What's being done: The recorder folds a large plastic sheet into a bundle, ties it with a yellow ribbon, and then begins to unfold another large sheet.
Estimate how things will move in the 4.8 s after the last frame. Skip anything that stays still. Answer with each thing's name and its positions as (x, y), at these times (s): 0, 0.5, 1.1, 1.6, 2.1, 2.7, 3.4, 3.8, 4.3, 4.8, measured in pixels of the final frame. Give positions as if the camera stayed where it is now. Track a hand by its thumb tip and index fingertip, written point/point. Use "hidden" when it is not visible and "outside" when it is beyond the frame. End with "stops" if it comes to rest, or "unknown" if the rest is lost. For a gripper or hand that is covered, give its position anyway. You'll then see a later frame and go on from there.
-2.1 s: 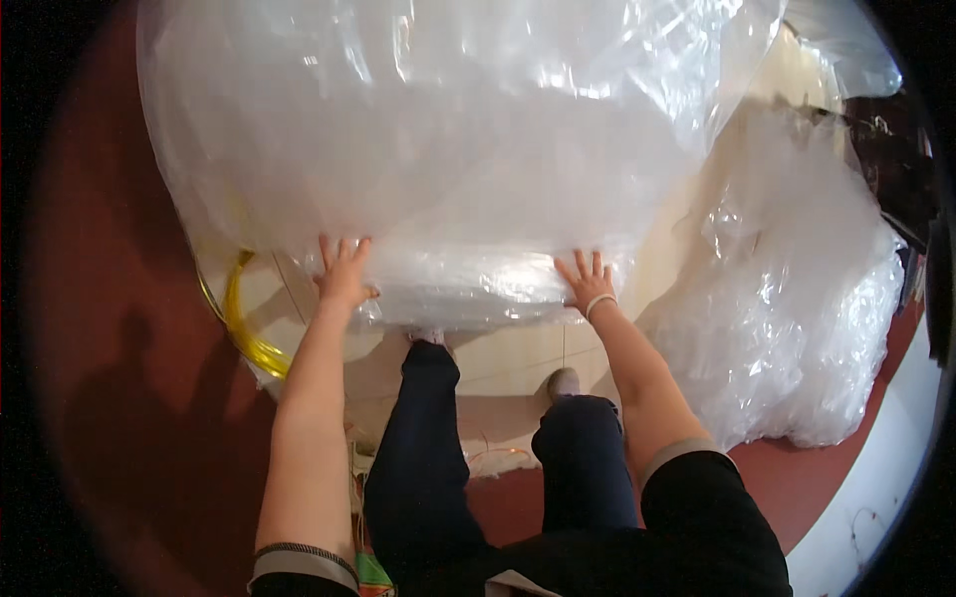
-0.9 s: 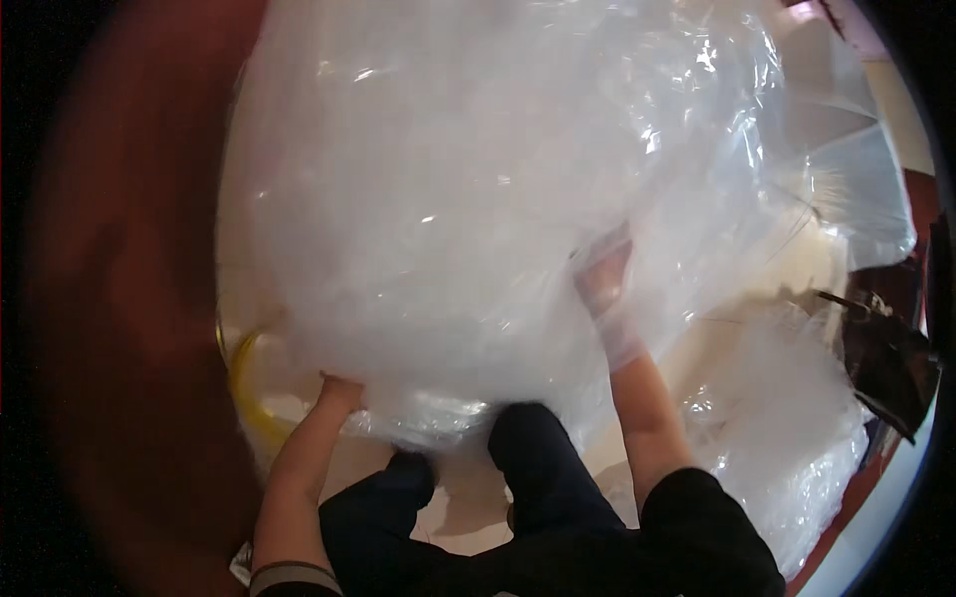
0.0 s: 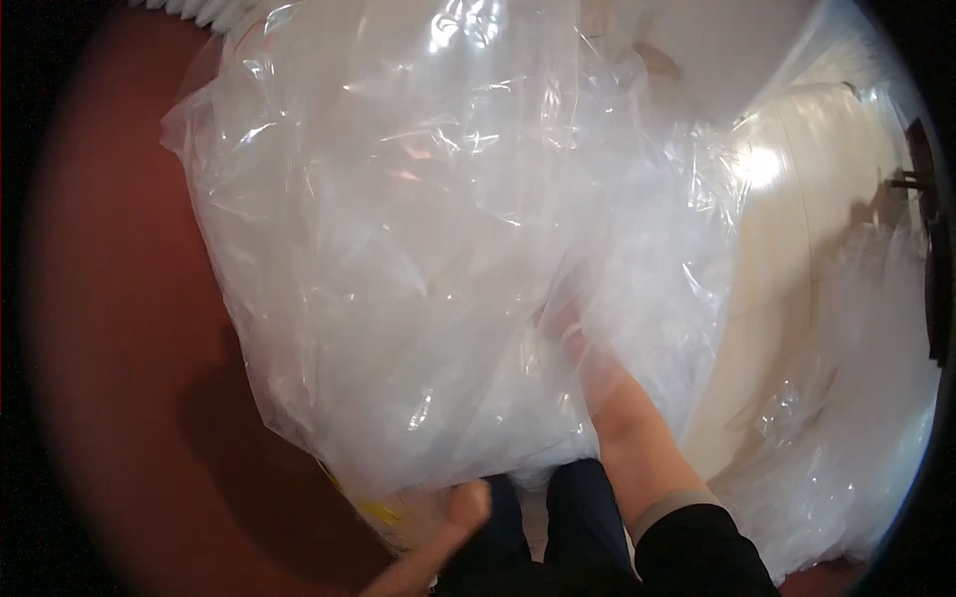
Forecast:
large clear plastic sheet: (456, 246) (532, 235) (527, 246) (487, 245) (470, 239) (446, 258) (457, 239) (436, 248) (503, 228) (536, 246)
left hand: (490, 499)/(489, 490) (369, 220)/(357, 206) (352, 200)/(341, 182) (422, 316)/(410, 287) (439, 309)/(428, 281) (455, 310)/(440, 281) (325, 401)/(315, 386) (305, 298)/(298, 297) (549, 360)/(541, 287) (599, 363)/(607, 339)
right hand: (531, 296)/(533, 272) (515, 295)/(517, 259) (519, 291)/(518, 252) (529, 289)/(529, 257) (636, 172)/(654, 139) (432, 200)/(428, 173) (486, 319)/(492, 296) (487, 324)/(492, 304) (484, 343)/(488, 325) (423, 395)/(392, 358)

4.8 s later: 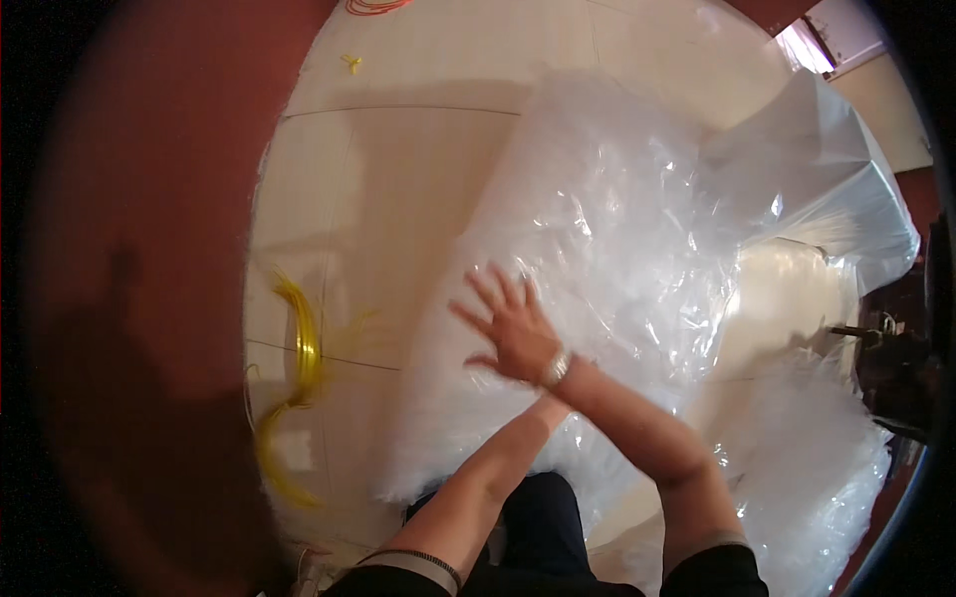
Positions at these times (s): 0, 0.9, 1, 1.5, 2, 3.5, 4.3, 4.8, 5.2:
large clear plastic sheet: (583, 276) (592, 307) (591, 315) (592, 323) (587, 323) (578, 328) (528, 345) (573, 338) (620, 361)
left hand: (605, 379)/(612, 363) (495, 467)/(469, 417) (497, 487)/(491, 439) (465, 491)/(465, 461) (467, 512)/(461, 483) unknown
right hand: (478, 358)/(468, 312) (526, 298)/(556, 249) (551, 282)/(588, 235) (581, 306)/(600, 280) (576, 308)/(591, 282) (509, 453)/(516, 433) (444, 461)/(444, 464) (470, 467)/(469, 464) (667, 451)/(656, 453)

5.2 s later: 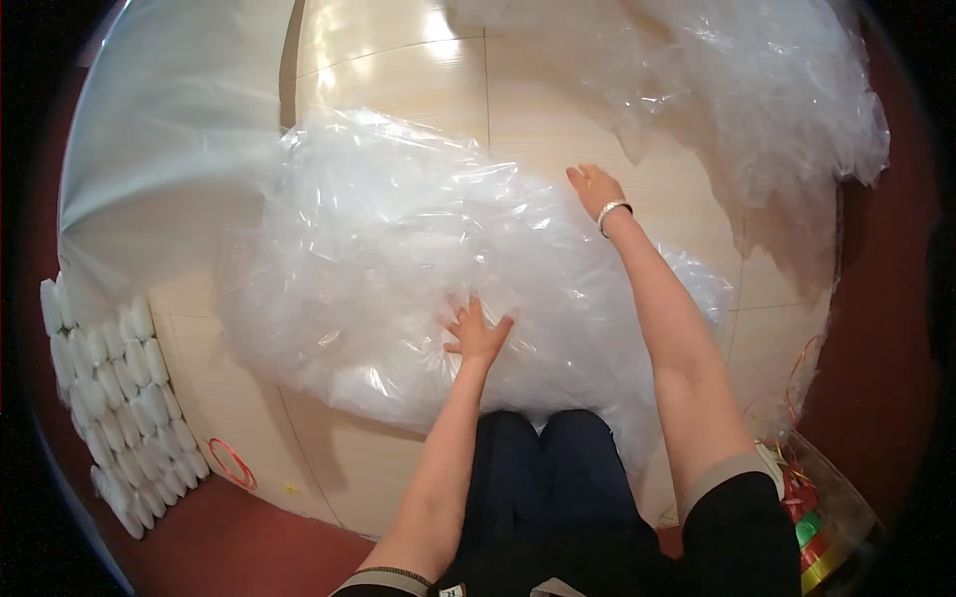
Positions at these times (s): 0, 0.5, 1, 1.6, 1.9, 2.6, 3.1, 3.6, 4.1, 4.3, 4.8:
large clear plastic sheet: (441, 284) (435, 311) (440, 350) (439, 391) (433, 376) (414, 384) (385, 355) (378, 345) (365, 316) (339, 349) (345, 336)
left hand: (514, 322)/(470, 292) (495, 340)/(470, 323) (491, 395)/(513, 351) (481, 428)/(493, 413) (490, 415)/(510, 396) (490, 422)/(493, 419) (458, 452)/(445, 432) (344, 384)/(324, 398) (354, 326)/(346, 317) (359, 331)/(349, 321) (353, 348)/(349, 336)
right hand: (570, 169)/(579, 172) (533, 335)/(542, 307) (526, 401)/(516, 368) (621, 461)/(609, 414) (611, 434)/(595, 402) (628, 434)/(623, 420) (616, 409)/(614, 403) (499, 301)/(496, 286) (339, 303)/(324, 274) (293, 347)/(265, 316) (296, 319)/(280, 293)

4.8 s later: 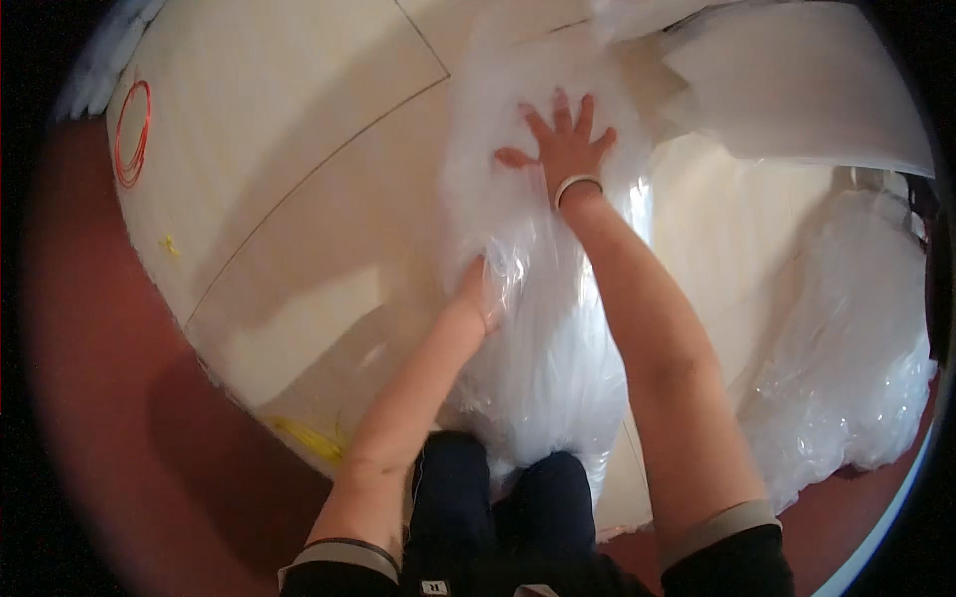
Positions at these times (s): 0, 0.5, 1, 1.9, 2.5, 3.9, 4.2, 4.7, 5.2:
large clear plastic sheet: (545, 261) (541, 274) (546, 290) (549, 306) (490, 324) (509, 353) (499, 348) (524, 363) (502, 370)
left hand: (537, 281)/(530, 251) (560, 335)/(518, 287) (513, 274)/(508, 256) (484, 286)/(466, 260) (418, 395)/(389, 375) (426, 389)/(415, 356) (441, 346)/(442, 322) (528, 428)/(520, 381) (515, 410)/(518, 371)
right hand: (508, 151)/(531, 102) (504, 141)/(527, 95) (584, 189)/(599, 130) (497, 379)/(515, 346) (475, 411)/(473, 377) (490, 426)/(486, 410) (484, 426)/(481, 408) (530, 450)/(539, 435) (533, 462)/(557, 432)

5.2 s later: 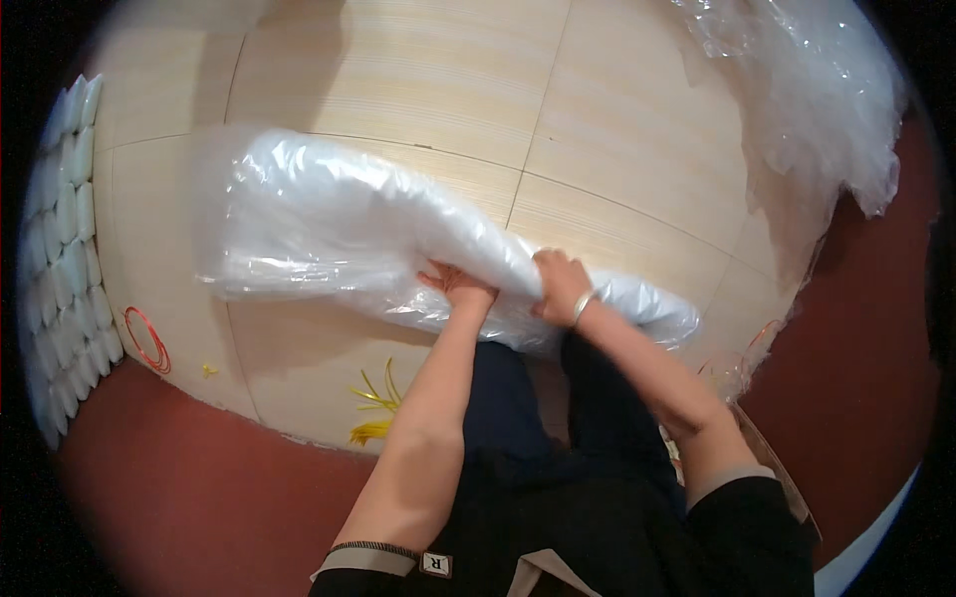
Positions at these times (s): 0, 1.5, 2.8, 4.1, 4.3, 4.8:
large clear plastic sheet: (433, 246) (447, 282) (346, 246) (371, 225) (390, 231) (429, 250)
left hand: (497, 276)/(459, 239) (495, 305)/(532, 292) (299, 258)/(282, 254) (286, 154)/(261, 151) (265, 153)/(247, 147) (489, 294)/(420, 249)
right hand: (539, 309)/(537, 263) (628, 335)/(632, 307) (380, 292)/(355, 207) (477, 307)/(454, 283) (476, 305)/(455, 284) (541, 222)/(551, 241)

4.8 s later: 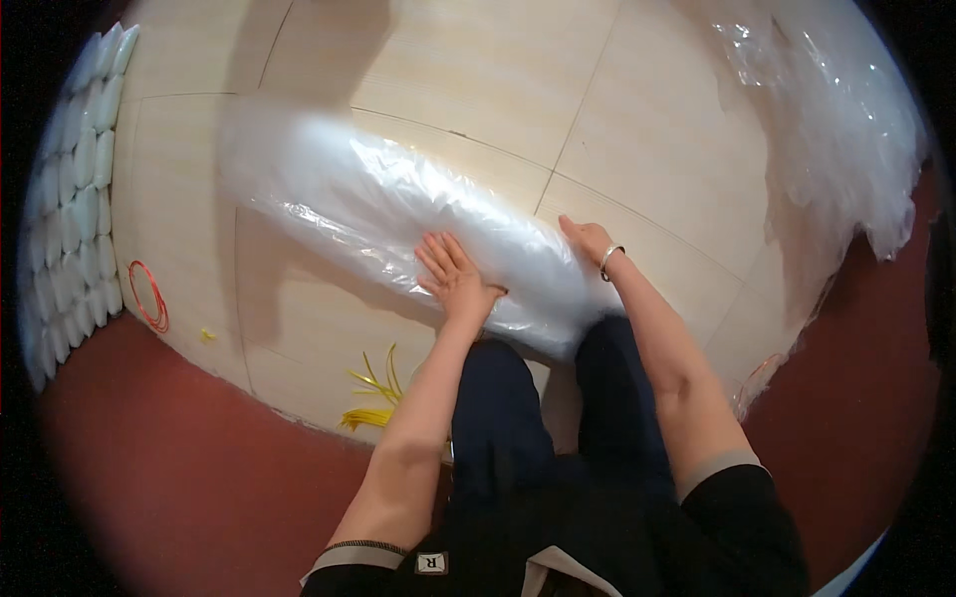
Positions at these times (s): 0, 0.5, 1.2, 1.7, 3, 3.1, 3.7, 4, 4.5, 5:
large clear plastic sheet: (448, 239) (451, 273) (480, 294) (476, 298) (405, 273) (407, 262) (342, 229) (363, 213) (359, 214) (395, 237)
left hand: (503, 288)/(440, 236) (478, 287)/(445, 260) (483, 314)/(520, 299) (470, 314)/(507, 302) (483, 314)/(520, 307) (489, 320)/(521, 303) (346, 239)/(314, 207) (363, 224)/(354, 193) (290, 191)/(279, 211) (290, 172)/(270, 219)
right hand: (561, 223)/(568, 244) (505, 348)/(532, 294) (546, 366)/(549, 309) (622, 375)/(629, 341) (628, 354)/(623, 324) (617, 330)/(615, 293) (363, 292)/(341, 219) (377, 288)/(347, 235) (387, 266)/(356, 246) (440, 306)/(488, 231)

